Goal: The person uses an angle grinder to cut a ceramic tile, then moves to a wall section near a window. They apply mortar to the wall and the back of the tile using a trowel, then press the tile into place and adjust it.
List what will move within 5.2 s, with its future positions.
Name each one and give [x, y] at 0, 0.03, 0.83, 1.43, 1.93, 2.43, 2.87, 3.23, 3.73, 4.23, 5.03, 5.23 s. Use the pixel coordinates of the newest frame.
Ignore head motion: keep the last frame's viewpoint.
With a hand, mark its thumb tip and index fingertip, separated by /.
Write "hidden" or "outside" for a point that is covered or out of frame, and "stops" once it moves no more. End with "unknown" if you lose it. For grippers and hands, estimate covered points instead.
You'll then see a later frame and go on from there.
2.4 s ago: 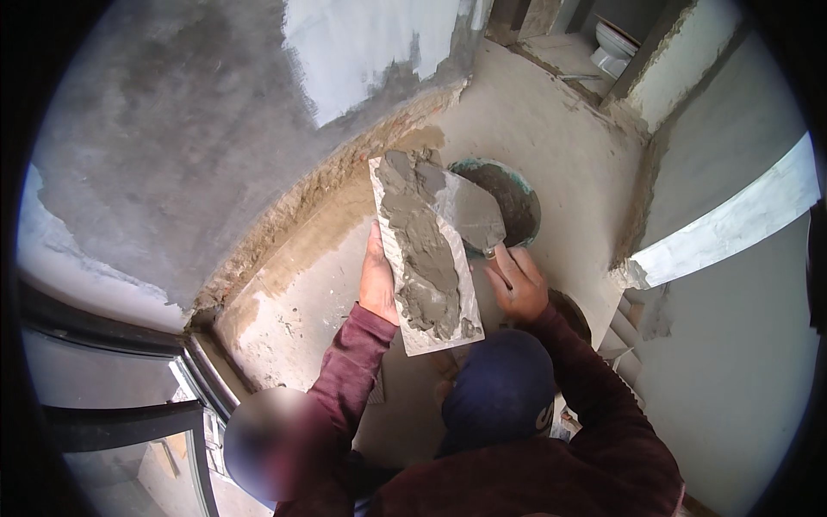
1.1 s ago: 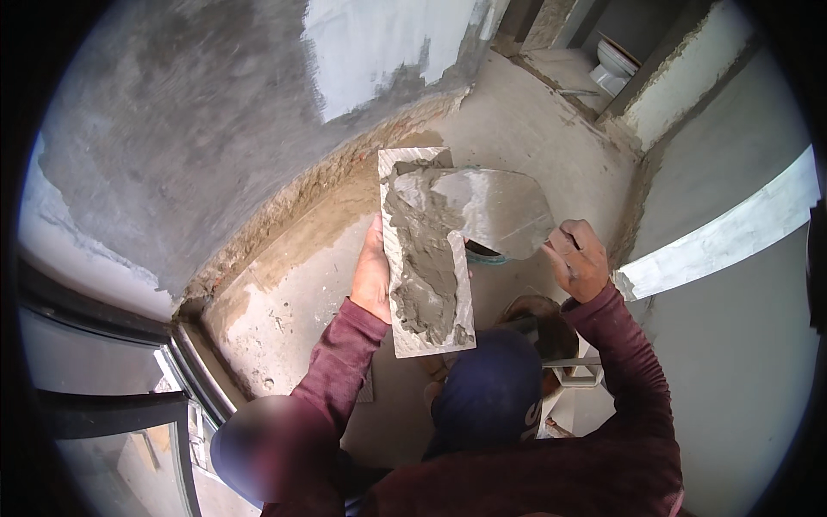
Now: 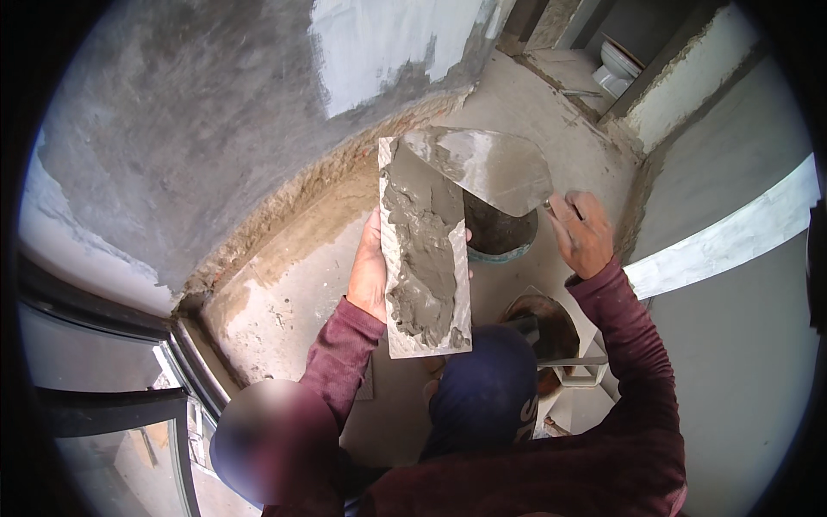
short rectangular ceramic tile: [425, 246] [425, 248] [412, 236] [348, 209] [322, 206] [325, 214] [342, 225] [351, 229] [358, 230] [353, 216] [338, 216] [347, 217]
steel trowel with wooden handle: [494, 169] [494, 174] [474, 238] [464, 250] [473, 230] [558, 211] [535, 203] [531, 221] [526, 206] [482, 204] [447, 227] [563, 195]
left hand: [387, 203]/[442, 196] [386, 204]/[441, 197] [347, 200]/[401, 186] [288, 201]/[325, 153] [265, 218]/[301, 164] [274, 213]/[302, 167] [288, 227]/[318, 199] [299, 229]/[329, 202] [313, 226]/[347, 202] [304, 219]/[341, 184] [291, 222]/[328, 179] [287, 219]/[330, 177]
right hand: [562, 221]/[555, 194] [561, 228]/[557, 201] [529, 286]/[530, 266] [501, 294]/[502, 286] [545, 301]/[536, 289] [592, 254]/[594, 247] [554, 223]/[556, 221] [531, 204]/[534, 201] [565, 197]/[579, 210] [561, 304]/[560, 259] [555, 299]/[541, 254] [600, 283]/[596, 239]

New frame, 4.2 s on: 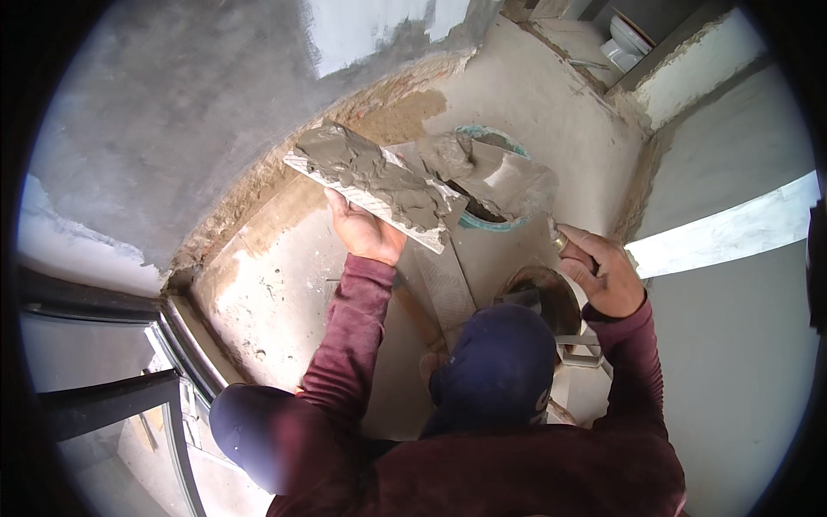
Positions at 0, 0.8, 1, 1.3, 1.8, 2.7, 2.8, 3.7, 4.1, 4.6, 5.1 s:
short rectangular ceramic tile: [373, 182] [366, 182] [375, 183] [361, 181] [361, 193] [356, 196] [359, 196] [364, 187] [330, 201] [261, 246] [250, 237]
steel trowel with wooden handle: [500, 178] [479, 191] [568, 174] [524, 175] [521, 178] [517, 191] [520, 191] [490, 219] [534, 190] [510, 166] [512, 192]
left hand: [325, 184]/[362, 152] [318, 187]/[356, 147] [315, 184]/[358, 144] [313, 179]/[353, 143] [316, 192]/[355, 162] [313, 195]/[351, 163] [313, 194]/[350, 161] [309, 195]/[342, 149] [291, 233]/[304, 184] [251, 284]/[241, 244] [241, 274]/[228, 240]
right hand: [564, 262]/[563, 227] [562, 257]/[557, 221] [593, 247]/[594, 213] [552, 188]/[553, 183] [534, 178]/[531, 170] [550, 189]/[556, 194] [560, 196]/[561, 206] [526, 283]/[532, 268] [572, 226]/[569, 211] [519, 195]/[509, 180] [352, 221]/[344, 219]

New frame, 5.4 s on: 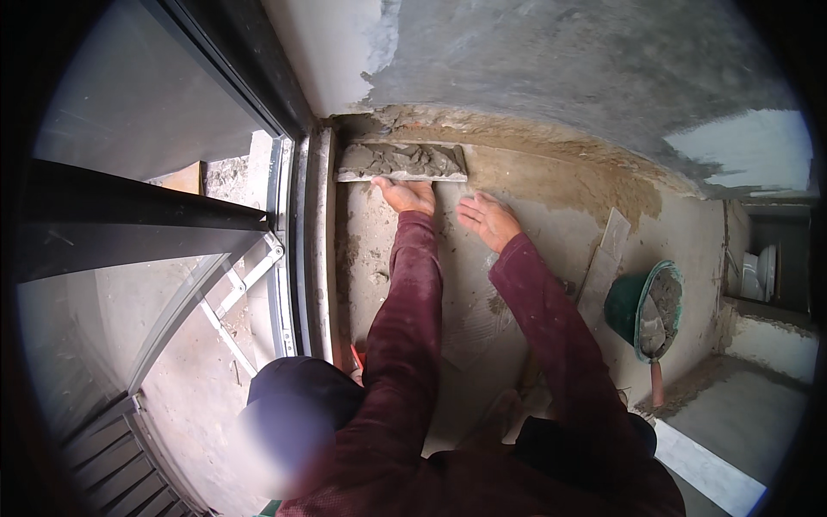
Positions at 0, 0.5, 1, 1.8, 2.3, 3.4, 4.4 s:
short rectangular ceramic tile: [402, 162] [400, 159] [400, 143] [406, 133] [404, 132] [400, 133] [383, 129]
left hand: [368, 178]/[387, 154] [370, 166]/[386, 157] [375, 138]/[360, 147] [377, 124]/[345, 142] [382, 124]/[347, 138] [379, 122]/[347, 137] [362, 118]/[359, 128]
right hand: [477, 193]/[472, 193] [469, 181]/[466, 180] [468, 188]/[464, 185] [455, 149]/[468, 141] [454, 131]/[457, 138] [456, 136]/[462, 138] [582, 302]/[590, 289]

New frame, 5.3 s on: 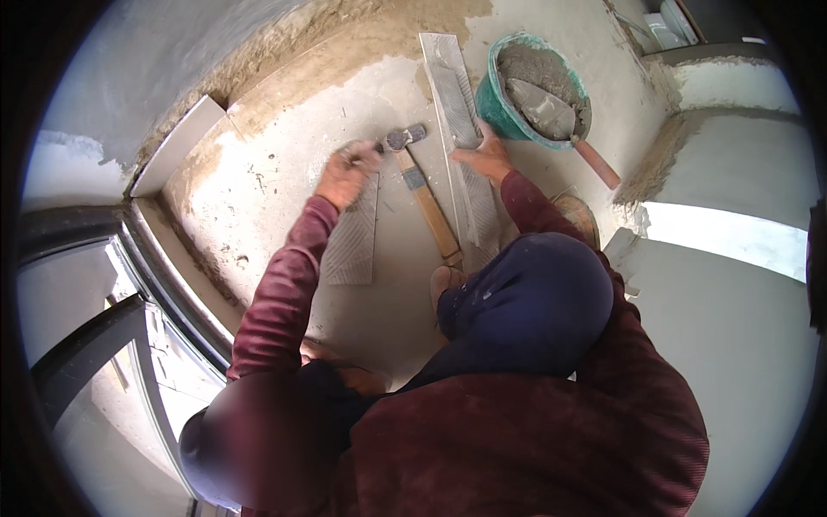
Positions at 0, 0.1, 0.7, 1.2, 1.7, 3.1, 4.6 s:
long rectangular ceramic tile: [461, 153] [463, 148] [300, 93] [113, 188] [111, 193] [105, 214] [104, 210]
left hand: [377, 161]/[374, 143] [405, 192]/[402, 152] [280, 154]/[273, 140] [51, 183]/[57, 184] [72, 184]/[73, 199] [77, 207]/[67, 206] [80, 204]/[76, 207]
right hand: [455, 156]/[483, 117] [453, 145]/[473, 113] [338, 36]/[319, 73] [280, 181]/[277, 158] [298, 216]/[294, 199] [410, 191]/[419, 184] [406, 193]/[438, 192]

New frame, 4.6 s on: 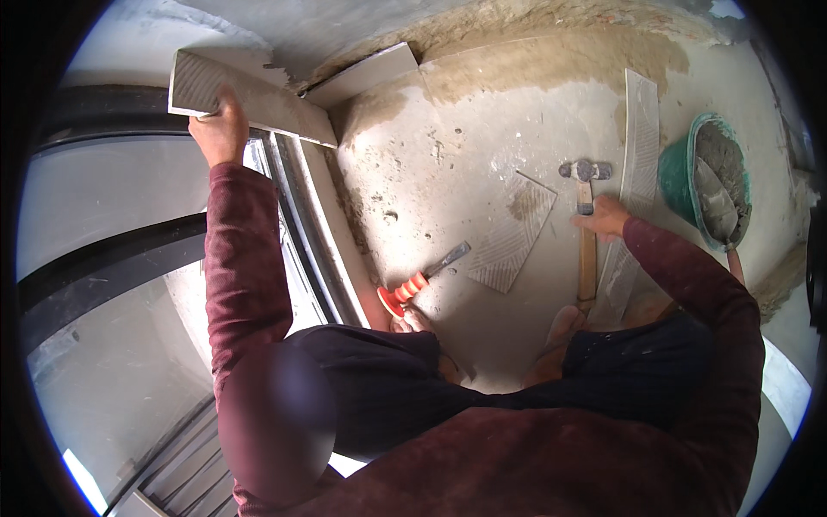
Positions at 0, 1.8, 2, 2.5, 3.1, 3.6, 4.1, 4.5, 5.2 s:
short rectangular ceramic tile: [360, 75] [360, 75] [360, 75] [394, 58] [382, 58] stops
long rectangular ceramic tile: [252, 101] [318, 52] [318, 53] [321, 44] [312, 50] [309, 51] [307, 50] [312, 49] [325, 40]
left hand: [225, 83]/[217, 85] [303, 25]/[294, 23] [307, 26]/[297, 26] [321, 18]/[318, 20] [320, 15]/[321, 21] [320, 15]/[321, 19] [318, 16]/[322, 20] [318, 17]/[323, 26] [324, 14]/[320, 17]
right hand: [572, 220]/[599, 232] [569, 199]/[580, 193] [503, 127]/[496, 124] [414, 62]/[414, 59] [402, 57]/[393, 52] [402, 58]/[391, 53] [405, 61]/[395, 57] [407, 65]/[398, 63] [408, 65]/[403, 58]

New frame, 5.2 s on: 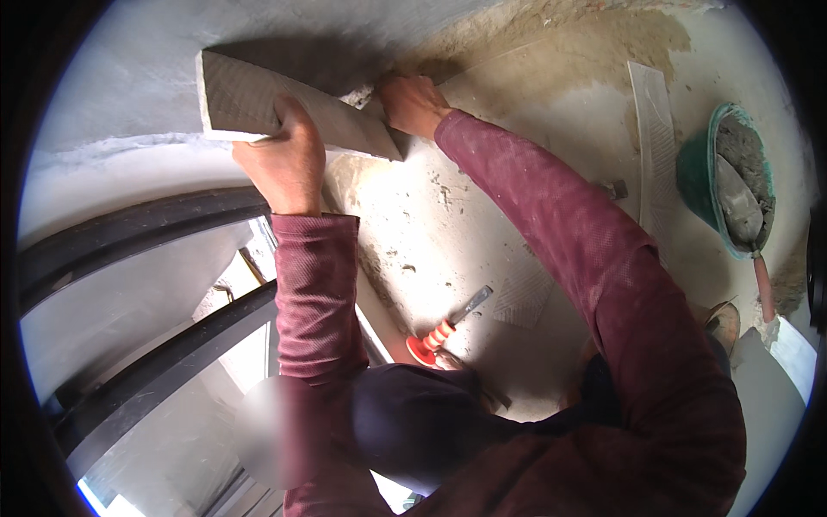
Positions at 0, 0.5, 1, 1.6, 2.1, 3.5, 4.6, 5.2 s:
short rectangular ceramic tile: [371, 106] [369, 108] [344, 144] stops
steel trowel with wooden handle: [738, 204] [738, 204] [738, 204] [738, 204] [738, 204] [716, 208] [742, 221] [736, 231]
long rectangular ceramic tile: [297, 110] [301, 111] [323, 169] [523, 243] [515, 251] [495, 269] stops
left hand: [281, 95]/[279, 97] [284, 100]/[286, 105] [264, 201]/[257, 165] [470, 310]/[469, 301] [437, 284]/[428, 264] [309, 418]/[354, 361] [312, 405]/[330, 347] [315, 379]/[345, 334]
right hand: [396, 109]/[389, 101] [393, 110]/[394, 108] [458, 171]/[437, 113] [557, 227]/[565, 223] [542, 238]/[552, 231] [730, 259]/[740, 254] [766, 247]/[768, 240] [751, 271]/[756, 267]

